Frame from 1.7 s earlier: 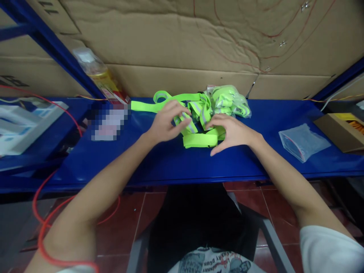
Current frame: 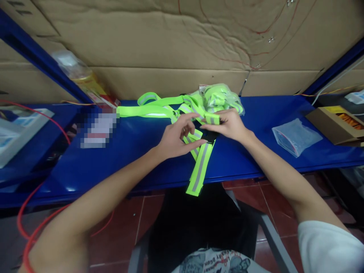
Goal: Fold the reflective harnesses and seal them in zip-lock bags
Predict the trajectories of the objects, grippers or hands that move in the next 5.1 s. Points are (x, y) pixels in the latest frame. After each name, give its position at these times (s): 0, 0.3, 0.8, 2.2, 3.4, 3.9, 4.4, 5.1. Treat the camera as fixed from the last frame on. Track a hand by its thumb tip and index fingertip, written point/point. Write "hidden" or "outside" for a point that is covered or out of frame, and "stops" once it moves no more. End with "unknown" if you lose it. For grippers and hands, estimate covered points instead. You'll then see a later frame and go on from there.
neon green reflective harness: (198, 135) (193, 136) (191, 136) (216, 148) (191, 150) (188, 143) (196, 139) (197, 141)
left hand: (206, 146)/(202, 119) (198, 134)/(204, 122) (184, 118)/(185, 112) (199, 138)/(190, 127) (175, 133)/(163, 133) unknown
right hand: (201, 128)/(203, 124) (195, 135)/(196, 131) (200, 145)/(206, 141) (207, 138)/(209, 137) (220, 122)/(221, 121) (227, 112)/(227, 102) (239, 82)/(240, 83) (254, 78)/(228, 86)

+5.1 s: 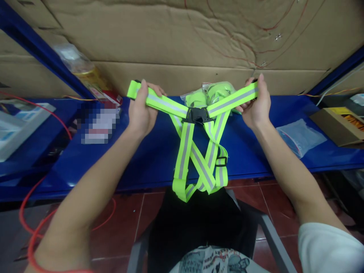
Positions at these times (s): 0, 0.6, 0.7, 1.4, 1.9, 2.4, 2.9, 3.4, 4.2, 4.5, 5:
neon green reflective harness: (199, 139) (201, 148) (200, 147) (202, 149) (197, 150) stops
left hand: (149, 76)/(157, 96) (165, 97)/(181, 111) (174, 104)/(188, 111) (199, 135)/(200, 131) (202, 134)/(201, 129) (205, 150)/(204, 134) (206, 145)/(203, 122) (198, 126)/(190, 130) (188, 132)/(181, 130) (189, 130)/(181, 126) (191, 127)/(182, 126)
right hand: (260, 75)/(232, 84) (225, 95)/(211, 101) (220, 99)/(211, 106) (217, 102)/(209, 102) (207, 118)/(202, 115) (206, 120)/(200, 118) (199, 131)/(195, 127) (198, 128)/(195, 127) (201, 139)/(202, 128) (200, 138)/(203, 132) (203, 134)/(203, 122)

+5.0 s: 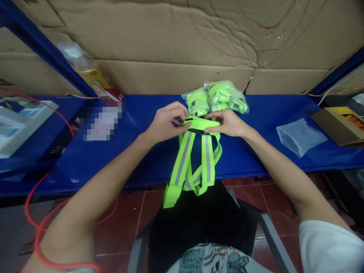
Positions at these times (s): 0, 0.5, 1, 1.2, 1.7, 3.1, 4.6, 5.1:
neon green reflective harness: (197, 149) (202, 151) (202, 151) (201, 151) (201, 151) (197, 151) (192, 143) (190, 135)
left hand: (193, 126)/(183, 124) (192, 128)/(194, 125) (191, 134)/(194, 131) (193, 132)/(191, 125) (194, 134)/(191, 121) (192, 138)/(192, 133) (188, 135)/(194, 127) (184, 134)/(177, 123)
right hand: (204, 133)/(204, 121) (205, 131)/(209, 125) (212, 131)/(209, 119) (212, 134)/(210, 120) (213, 132)/(213, 120) (211, 138)/(208, 128) (204, 132)/(207, 127) (199, 138)/(206, 125)

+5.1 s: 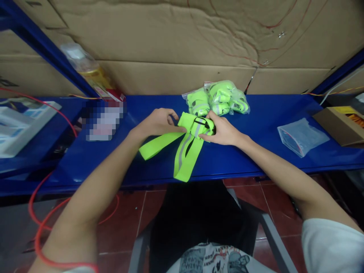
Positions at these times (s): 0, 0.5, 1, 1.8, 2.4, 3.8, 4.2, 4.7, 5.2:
neon green reflective harness: (191, 135) (192, 133) (194, 134) (195, 134) (196, 131) (196, 124) (199, 108) (192, 107) (176, 113)
left hand: (184, 134)/(178, 123) (191, 138)/(185, 123) unknown
right hand: (200, 137)/(207, 125) (201, 131)/(214, 121) (205, 133)/(206, 127) (201, 135)/(201, 121) (202, 138)/(207, 127) (202, 135)/(199, 112) (197, 126)/(209, 103) (192, 128)/(201, 101) (208, 115)/(208, 111)

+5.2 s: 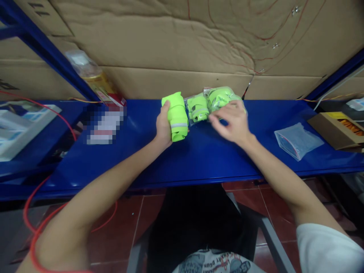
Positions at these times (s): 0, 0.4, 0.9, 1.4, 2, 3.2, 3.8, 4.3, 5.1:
neon green reflective harness: (176, 117) (184, 123) (187, 125) (186, 127) (185, 132) (191, 136) (190, 133) (190, 131) (188, 127)
clear zip-lock bag: (298, 140) (298, 140) (268, 120) (209, 107) (214, 96) (206, 93) (207, 95) (197, 82) (194, 87)
left hand: (164, 96)/(181, 109) (179, 105)/(185, 114) (187, 110)/(189, 116) (185, 110)/(187, 119) (186, 114)/(181, 125) (197, 123)/(194, 122) (192, 118)/(183, 120) (190, 114)/(180, 118) (186, 110)/(177, 117)
right hand: (208, 119)/(208, 116) (269, 128)/(277, 119) (262, 110)/(262, 105) (195, 128)/(193, 109) (202, 121)/(193, 103) (204, 120)/(198, 119) (208, 118)/(205, 118) (208, 114)/(207, 111) (205, 120)/(197, 114)

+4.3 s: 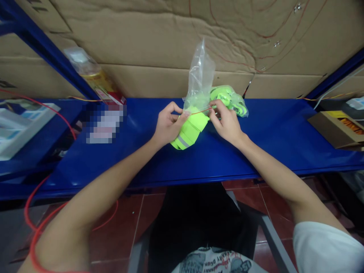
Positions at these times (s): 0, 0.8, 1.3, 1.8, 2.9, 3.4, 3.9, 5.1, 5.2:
neon green reflective harness: (191, 130) (189, 125) (190, 126) (192, 128) (203, 122) (203, 121) (195, 100) (185, 112) (186, 113)
clear zip-lock bag: (200, 80) (198, 85) (203, 87) (214, 82) (223, 86) (208, 98) (191, 85) (187, 114) (188, 114)
left hand: (192, 112)/(181, 117) (187, 109)/(178, 116) (191, 111)/(185, 109) (193, 117)/(187, 112) (198, 135)/(197, 107) (198, 135)/(196, 124) (195, 120)/(192, 112) (191, 127)/(195, 119) (192, 125)/(194, 116)
right hand: (209, 113)/(208, 110) (206, 119)/(198, 112) (200, 125)/(190, 119) (199, 116)/(202, 103) (199, 124)/(200, 111) (198, 137)/(194, 117) (197, 134)/(204, 96) (199, 119)/(205, 118) (199, 117)/(203, 116)

